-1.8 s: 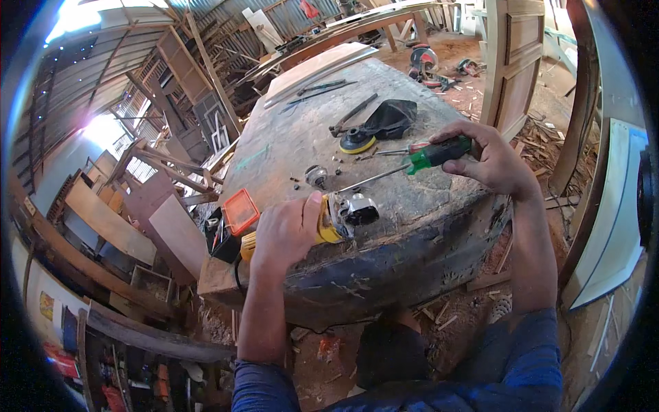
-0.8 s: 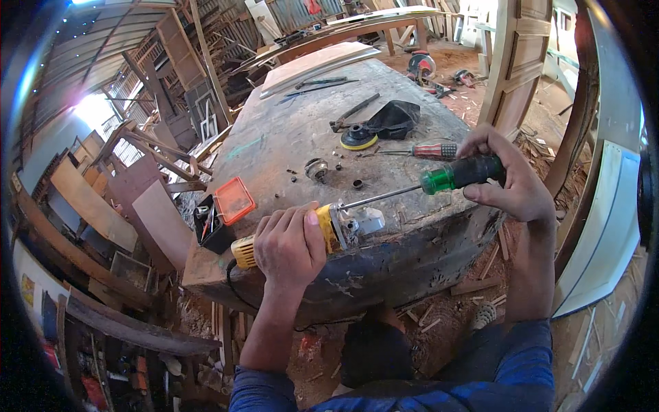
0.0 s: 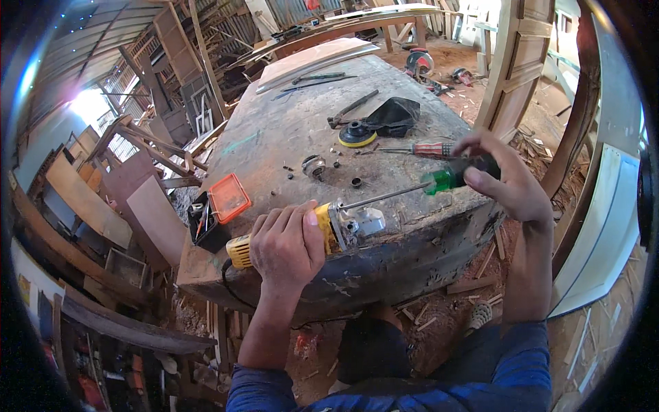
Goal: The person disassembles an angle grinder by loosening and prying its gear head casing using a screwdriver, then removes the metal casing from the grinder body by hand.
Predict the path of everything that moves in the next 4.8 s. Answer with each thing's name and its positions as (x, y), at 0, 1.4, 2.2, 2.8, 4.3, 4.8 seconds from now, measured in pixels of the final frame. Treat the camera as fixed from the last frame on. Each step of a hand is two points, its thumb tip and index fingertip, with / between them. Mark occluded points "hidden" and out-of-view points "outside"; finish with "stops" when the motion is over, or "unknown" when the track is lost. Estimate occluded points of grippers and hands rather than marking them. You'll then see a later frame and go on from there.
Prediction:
green and black handled screwdriver: (426, 184) (431, 190) (436, 184) (435, 195) (448, 226) (440, 227)
left hand: (306, 212)/(312, 205) (315, 214)/(315, 207) (317, 214)/(318, 206) (318, 219)/(319, 209) (351, 266)/(315, 205) (351, 262)/(317, 205)
right hand: (457, 178)/(461, 174) (468, 181)/(467, 176) (476, 168)/(480, 172) (473, 188)/(474, 185) (464, 232)/(468, 231) (455, 246)/(454, 226)

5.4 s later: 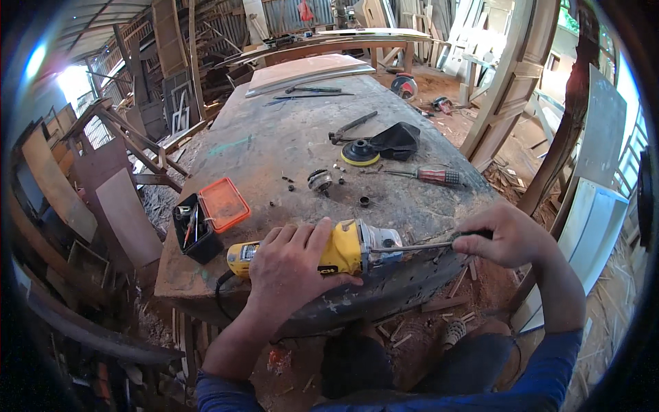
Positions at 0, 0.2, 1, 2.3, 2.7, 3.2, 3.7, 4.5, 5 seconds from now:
yellow angle grinder: (319, 250) (320, 250) (322, 248) (312, 211) (314, 227) (311, 223) (317, 235) (311, 239) (311, 239)
green and black handled screwdriver: (445, 244) (447, 244) (444, 238) (376, 155) (369, 162) (370, 160) (371, 162) (376, 146) (354, 177)
left hand: (356, 287)/(326, 221) (356, 287)/(326, 223) (357, 284)/(328, 220) (346, 236)/(318, 186) (346, 252)/(325, 199) (348, 248)/(339, 189) (363, 246)/(347, 193) (349, 190)/(342, 175) (336, 197)/(329, 183)
right hand: (457, 253)/(461, 244) (454, 259)/(453, 243) (456, 250)/(453, 233) (388, 167)/(386, 154) (383, 173)/(378, 158) (385, 169)/(379, 158) (383, 175)/(385, 167) (375, 172)/(375, 159) (358, 205)/(359, 187)

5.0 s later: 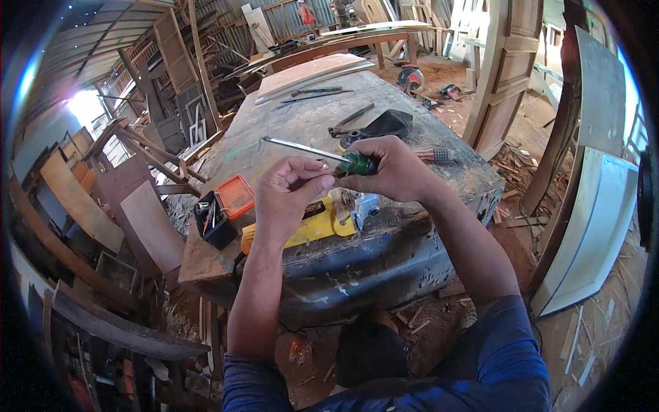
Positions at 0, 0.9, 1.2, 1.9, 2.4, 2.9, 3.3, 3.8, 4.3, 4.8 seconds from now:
green and black handled screwdriver: (340, 161) (361, 206) (355, 205) (357, 200) (376, 206) (438, 194) (431, 194) stops
left hand: (327, 180)/(320, 169) (331, 184)/(329, 178) (346, 211)/(344, 192) (349, 224)/(354, 197) (354, 216)/(355, 201) (356, 213)/(354, 204) stops
right hand: (345, 184)/(346, 169) (371, 223)/(369, 203) (363, 222)/(367, 204) (365, 220)/(370, 207) (383, 231)/(380, 222) (458, 208)/(448, 181) (450, 205)/(438, 181) (442, 181)/(448, 176) (448, 171)/(448, 182) (454, 166)/(449, 174)

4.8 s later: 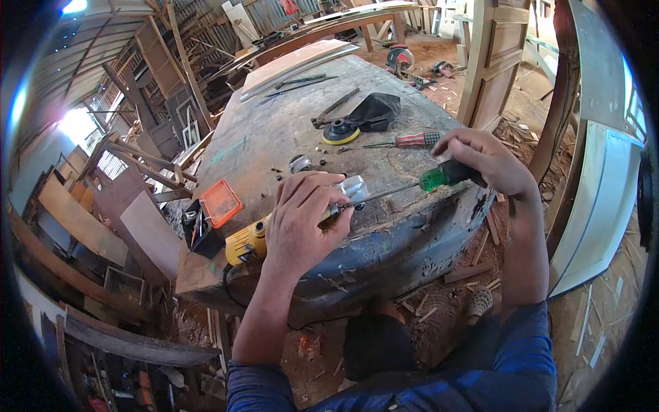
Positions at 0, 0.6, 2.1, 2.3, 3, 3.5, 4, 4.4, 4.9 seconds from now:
left hand: (345, 209)/(339, 201) (346, 210)/(341, 203) (349, 208)/(344, 202) (346, 209)/(339, 204) (357, 205)/(349, 199) (360, 208)/(348, 201) (356, 206)/(344, 197) (350, 219)/(319, 180) (345, 240)/(302, 197)
right hand: (446, 151)/(442, 159) (463, 158)/(456, 161) (464, 149)/(465, 167) (463, 138)/(460, 157) (467, 142)/(471, 163) (465, 137)/(471, 164) (459, 139)/(466, 176) (440, 183)/(434, 158) (445, 179)/(439, 163)

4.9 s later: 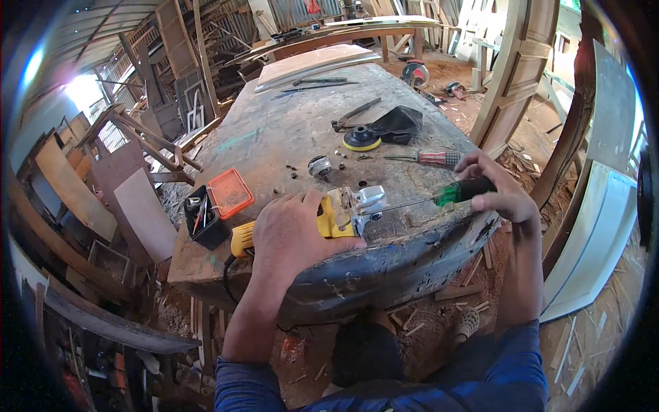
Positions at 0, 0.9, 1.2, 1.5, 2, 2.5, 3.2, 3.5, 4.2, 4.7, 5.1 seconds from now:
green and black handled screwdriver: (435, 198) (444, 237) (445, 241) (438, 243) (437, 234) (439, 232) (437, 228) (436, 231) (440, 232) (439, 230) (434, 233)
left hand: (358, 248)/(318, 199) (361, 266)/(331, 209) (357, 254)/(328, 209) (338, 203)/(323, 218) (330, 203)/(325, 211) (331, 203)/(325, 203) (336, 201)/(331, 203) (332, 203)/(330, 201) stops
right hand: (465, 201)/(459, 185) (463, 244)/(456, 229) (459, 265)/(456, 226) (459, 257)/(454, 233) (458, 241)/(445, 214) (454, 248)/(443, 217) (454, 228)/(449, 214) (462, 246)/(452, 212) (459, 241)/(454, 224) (453, 242)/(453, 217) (450, 246)/(446, 232)

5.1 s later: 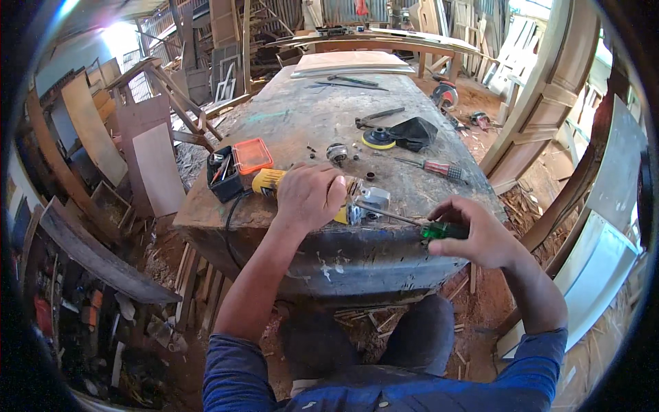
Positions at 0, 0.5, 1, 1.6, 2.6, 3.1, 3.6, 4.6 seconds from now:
yellow angle grinder: (320, 194) (319, 193) (320, 194) (319, 194) (316, 182) (311, 198) (300, 186) (300, 190)
green and black handled screwdriver: (422, 227) (423, 223) (423, 222) (419, 219) (437, 160) (432, 168) (430, 169) (441, 158)
left hand: (339, 179)/(339, 178) (339, 178)/(337, 179) (340, 176)/(338, 177) (339, 177)/(336, 177) (335, 156)/(323, 168) (330, 214)/(330, 169) (326, 212)/(319, 163) (364, 151)/(371, 148)
right hand: (434, 240)/(434, 229) (431, 235)/(431, 233) (431, 228)/(438, 214) (432, 237)/(418, 209) (439, 167)/(442, 165) (438, 176)/(441, 172) (437, 176)/(439, 170) (447, 166)/(449, 170)

